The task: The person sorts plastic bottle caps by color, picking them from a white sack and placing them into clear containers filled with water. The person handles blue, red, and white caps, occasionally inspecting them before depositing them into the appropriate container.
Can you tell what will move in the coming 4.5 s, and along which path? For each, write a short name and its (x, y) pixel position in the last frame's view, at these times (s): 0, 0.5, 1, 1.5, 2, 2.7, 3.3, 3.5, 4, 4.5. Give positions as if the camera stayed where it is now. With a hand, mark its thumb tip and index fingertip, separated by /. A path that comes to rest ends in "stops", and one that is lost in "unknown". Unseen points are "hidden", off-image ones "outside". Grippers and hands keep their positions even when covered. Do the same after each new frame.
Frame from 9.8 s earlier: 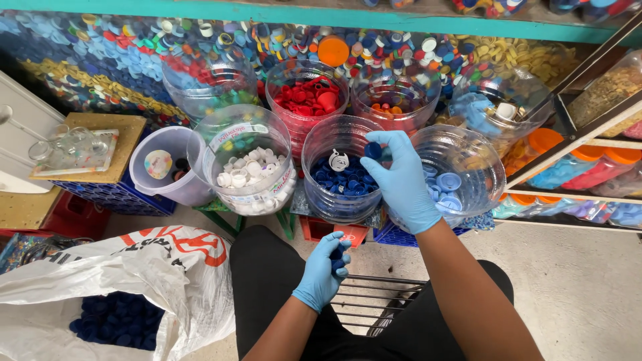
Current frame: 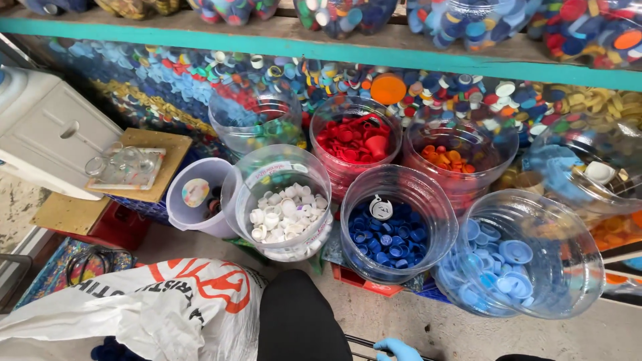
handful of dark blue bottle caps: hidden hidden hidden hidden outside outside (103, 355) (169, 309) (352, 223) (384, 221)

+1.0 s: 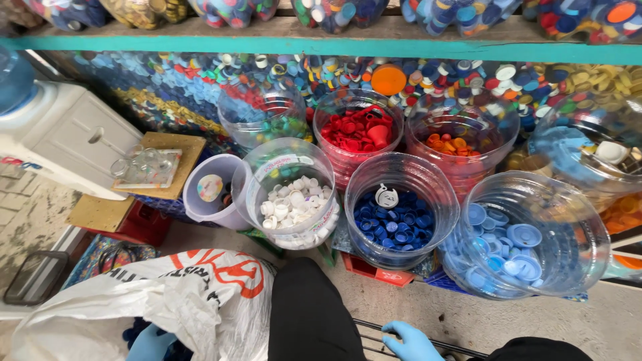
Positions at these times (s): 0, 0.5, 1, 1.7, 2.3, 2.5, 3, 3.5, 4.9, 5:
handful of dark blue bottle caps: hidden hidden (132, 346) (134, 339) (131, 328) (186, 287) (353, 205) (383, 202) (395, 200) (398, 201)
left hand: (175, 333)/(174, 332) (164, 326)/(168, 316) (133, 327)/(137, 321) (126, 325)/(137, 321) (115, 292)/(139, 311) (188, 260)/(196, 272) (352, 175)/(360, 185) (388, 193)/(392, 190) (409, 209)/(414, 190) (416, 206)/(418, 195)

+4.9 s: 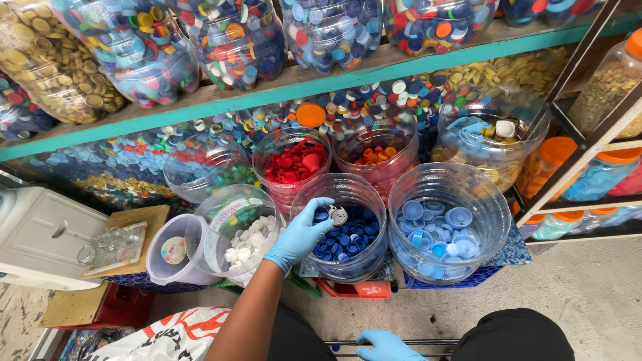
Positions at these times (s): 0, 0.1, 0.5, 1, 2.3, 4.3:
handful of dark blue bottle caps: (320, 216) (322, 216) (321, 211) hidden (425, 214) (162, 247)
left hand: (333, 221)/(335, 203) (335, 216)/(339, 207) (332, 211)/(339, 206) (331, 209)/(335, 216) (449, 196)/(456, 198) (136, 210)/(168, 209)

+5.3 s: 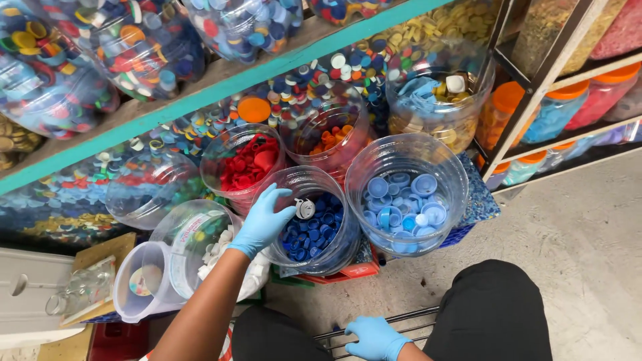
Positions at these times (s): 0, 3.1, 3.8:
left hand: (295, 210)/(292, 193) outside outside

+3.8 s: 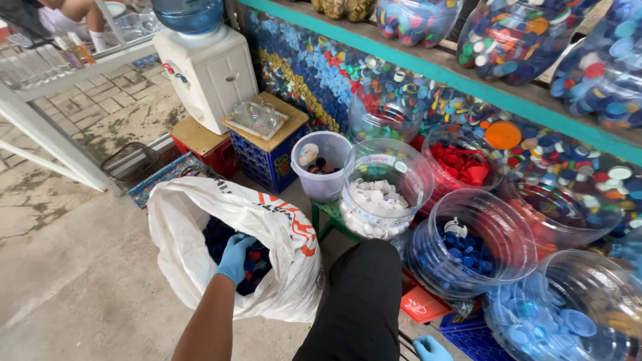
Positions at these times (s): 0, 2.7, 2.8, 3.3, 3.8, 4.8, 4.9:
handful of dark blue bottle caps: hidden hidden (294, 214) (467, 232) (508, 228) (505, 237) (507, 237)
left hand: (254, 236)/(248, 235) (303, 215)/(303, 215) (309, 215)/(309, 213) (478, 236)/(481, 241) (517, 234)/(518, 236) (494, 251)/(517, 240) (492, 249)/(518, 241)

